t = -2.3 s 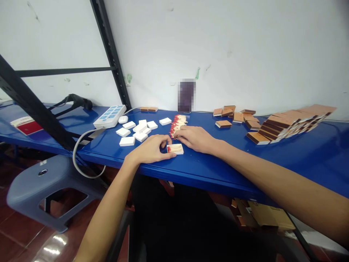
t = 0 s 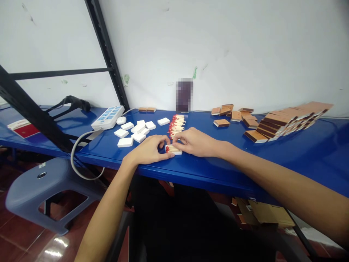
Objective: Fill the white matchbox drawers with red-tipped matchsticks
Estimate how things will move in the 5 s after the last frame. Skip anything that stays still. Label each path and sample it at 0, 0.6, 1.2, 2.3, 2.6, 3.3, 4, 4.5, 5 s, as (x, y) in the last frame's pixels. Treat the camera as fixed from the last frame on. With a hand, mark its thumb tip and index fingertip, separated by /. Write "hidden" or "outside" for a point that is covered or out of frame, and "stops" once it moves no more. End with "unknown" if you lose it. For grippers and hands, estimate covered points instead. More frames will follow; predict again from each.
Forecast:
left hand: (174, 155)/(168, 149) (174, 156)/(168, 149) (173, 155)/(168, 149) (173, 155)/(168, 149) (173, 156)/(169, 148) (173, 155)/(169, 149) (175, 153)/(168, 148) (173, 154)/(173, 141) (172, 152)/(173, 147)
right hand: (174, 143)/(176, 147) (180, 139)/(181, 141) (180, 139)/(182, 142) (178, 139)/(180, 141) (180, 139)/(181, 142) (182, 137)/(183, 140) (177, 142)/(180, 146) (185, 138)/(183, 138) (183, 137)/(183, 140)

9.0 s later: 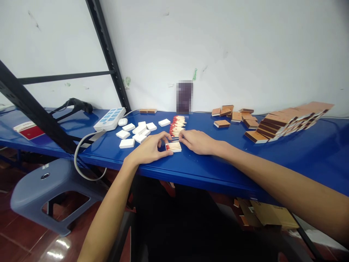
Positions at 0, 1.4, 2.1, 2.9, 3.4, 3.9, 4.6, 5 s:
brown matchbox sleeve: (221, 124) (221, 124) (221, 124) (221, 124) (209, 132) (193, 144) (180, 146) (180, 146)
right hand: (182, 138)/(183, 142) (181, 138)/(179, 140) (181, 137)/(182, 141) (179, 142)/(174, 142) (210, 124)/(207, 117) (192, 152)/(183, 142) (176, 152)/(174, 145) (173, 154)/(171, 151)

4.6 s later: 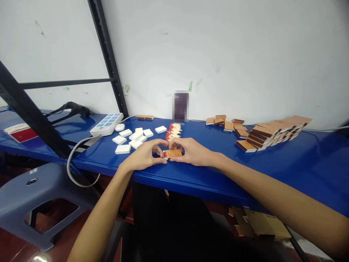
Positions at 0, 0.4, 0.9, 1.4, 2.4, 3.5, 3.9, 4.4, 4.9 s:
brown matchbox sleeve: (174, 154) (174, 154) (246, 137) (245, 134) (250, 140) stops
brown matchbox sleeve: (210, 121) (210, 121) (210, 121) (210, 121) (207, 120) (207, 135) stops
white matchbox drawer: (136, 135) (136, 135) (136, 135) (136, 135) (134, 136) (164, 156) (167, 153) (165, 155) (169, 152)
red-tipped matchstick: hidden hidden hidden hidden hidden hidden hidden (172, 146) (169, 153)
left hand: (169, 163)/(171, 146) (167, 162)/(172, 144) (171, 165)/(172, 151) (171, 165)/(172, 152) (154, 145)/(152, 140) (168, 157)/(171, 153) (173, 156)/(170, 152) (169, 158)/(166, 149) (171, 158)/(172, 150)
right hand: (171, 159)/(170, 152) (169, 161)/(166, 158) (242, 141)/(243, 140) (243, 144)/(244, 143) (202, 126)/(202, 121) (178, 143)/(178, 146) (180, 142)/(180, 146) (177, 146)/(180, 149) (175, 153)/(176, 155)

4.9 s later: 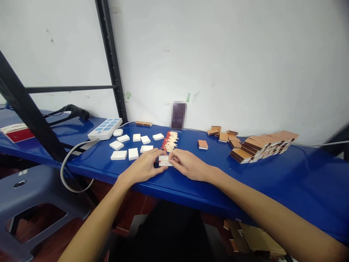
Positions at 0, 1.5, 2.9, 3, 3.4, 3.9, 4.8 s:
white matchbox drawer: (165, 160) (166, 162) (166, 162) (166, 163) (168, 167) (165, 162) (167, 167)
left hand: (167, 166)/(168, 159) (168, 167)/(168, 158) (169, 167)/(168, 158) (169, 168)/(168, 159) (171, 173)/(168, 163) (169, 167)/(164, 159) (171, 172)/(167, 163)
right hand: (171, 161)/(172, 163) (174, 152)/(173, 154) (173, 161)/(172, 163) (173, 157)/(174, 160) (175, 154)/(170, 154) (173, 152)/(175, 156) (174, 151)/(173, 153)

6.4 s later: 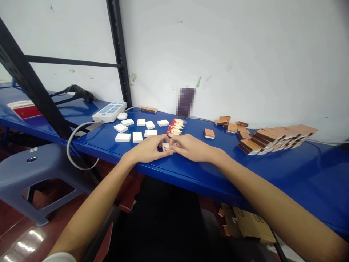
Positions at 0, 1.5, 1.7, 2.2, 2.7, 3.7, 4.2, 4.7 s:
right hand: (172, 145)/(174, 148) (173, 146)/(174, 148) (172, 147)/(174, 148) (181, 137)/(177, 137) (177, 136)/(177, 138) (178, 139)/(180, 142) (178, 139)/(179, 142) (175, 145)/(176, 148)

